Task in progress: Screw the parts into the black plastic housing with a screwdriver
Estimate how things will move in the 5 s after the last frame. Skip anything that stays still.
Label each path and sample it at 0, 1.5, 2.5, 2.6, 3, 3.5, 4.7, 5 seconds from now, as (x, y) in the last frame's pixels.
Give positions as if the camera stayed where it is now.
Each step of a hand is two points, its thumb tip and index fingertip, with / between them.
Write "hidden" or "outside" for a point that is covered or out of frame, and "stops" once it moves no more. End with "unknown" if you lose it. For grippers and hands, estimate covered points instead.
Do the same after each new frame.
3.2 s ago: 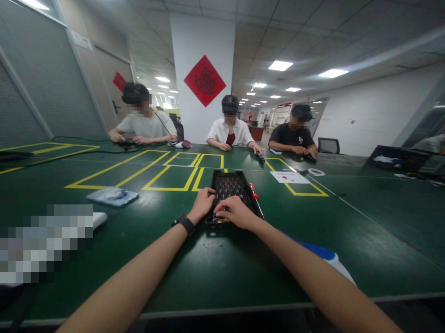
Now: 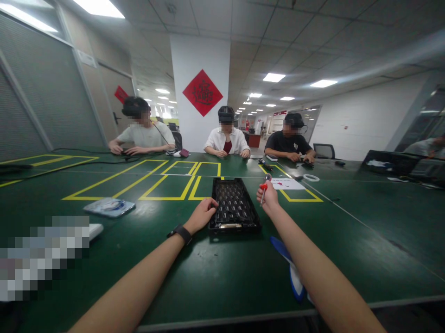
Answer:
red and black screwdriver: (264, 188) (240, 187) (241, 187) (239, 188) (239, 186) (238, 187) (235, 188) (234, 187)
left hand: (213, 208)/(217, 207) (230, 216)/(226, 215) (227, 211)/(227, 217) (228, 211)/(228, 215) (228, 215)/(227, 218) (227, 214)/(227, 216) (228, 218)/(225, 217) (228, 216)/(227, 220)
right hand: (267, 180)/(260, 186) (237, 193)/(233, 191) stops

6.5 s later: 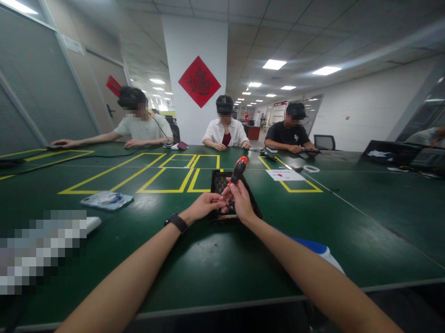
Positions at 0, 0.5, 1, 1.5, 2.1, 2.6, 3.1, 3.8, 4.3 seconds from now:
red and black screwdriver: (234, 179) (233, 178) (233, 177) (236, 177) (233, 175) (230, 177) (235, 178) (237, 178) (249, 180)
left hand: (227, 205)/(225, 209) (226, 206)/(223, 207) (227, 206)/(224, 206) (227, 206)/(228, 201) (226, 206)/(224, 203) (226, 207)/(226, 207) (227, 208)/(224, 206) (228, 207)/(226, 208) (214, 194)/(215, 188)
right hand: (232, 185)/(228, 180) (234, 184)/(229, 179) (233, 183)/(232, 182) (234, 182)/(230, 182) (232, 184)/(232, 182) (233, 183)/(229, 183) (232, 184)/(233, 182) (234, 183)/(234, 183) (241, 179)/(242, 176)

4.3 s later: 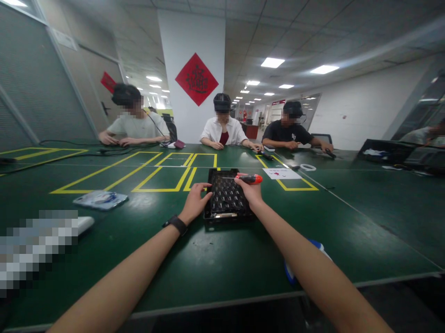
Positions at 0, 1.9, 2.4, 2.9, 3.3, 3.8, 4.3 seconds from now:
red and black screwdriver: (245, 179) (232, 182) (241, 180) (238, 185) (241, 180) (248, 183) (247, 189)
left hand: (210, 193)/(211, 187) (207, 197)/(212, 194) (204, 195)/(208, 196) (210, 194)/(208, 188) (208, 189)/(210, 188) (210, 191)/(212, 190) (213, 194)/(214, 192)
right hand: (237, 178)/(239, 175) (233, 185)/(236, 179) (250, 176)/(248, 179) (251, 177)/(249, 183) (255, 176)/(251, 178) (247, 191)/(244, 184) (245, 189)/(244, 189)

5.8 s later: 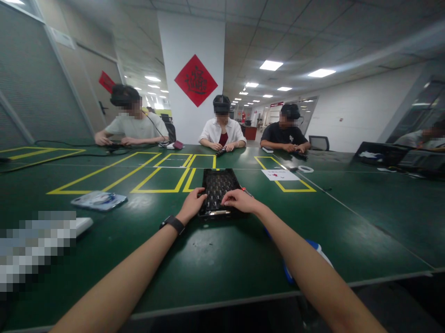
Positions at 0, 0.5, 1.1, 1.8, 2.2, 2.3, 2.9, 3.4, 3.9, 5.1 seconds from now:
right hand: (225, 204)/(222, 206) (225, 206)/(224, 209) (225, 206)/(223, 210) (226, 204)/(221, 206) (227, 209)/(222, 208) (226, 209)/(221, 208) (226, 208)/(221, 208) (226, 208)/(222, 208) (227, 208)/(222, 208) (252, 182)/(253, 184)

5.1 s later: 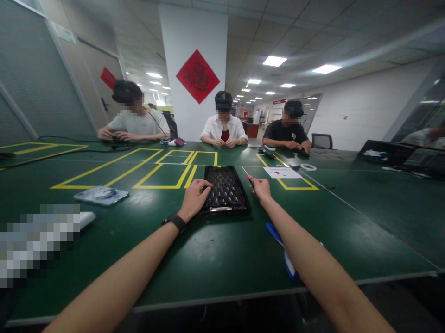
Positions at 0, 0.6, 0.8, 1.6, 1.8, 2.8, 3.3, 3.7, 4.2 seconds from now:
red and black screwdriver: (251, 180) (244, 175) (240, 174) (244, 176) (246, 171) (237, 169) stops
left hand: (211, 189)/(214, 188) (221, 193)/(227, 201) (221, 192)/(228, 199) (209, 187)/(212, 184) (226, 196)/(225, 192) (229, 199)/(226, 198) stops
right hand: (254, 179)/(255, 181) (253, 169)/(247, 172) (243, 173)/(243, 172) (247, 170)/(241, 175) (246, 170)/(242, 172) (232, 179)/(228, 175) (236, 177)/(231, 172) stops

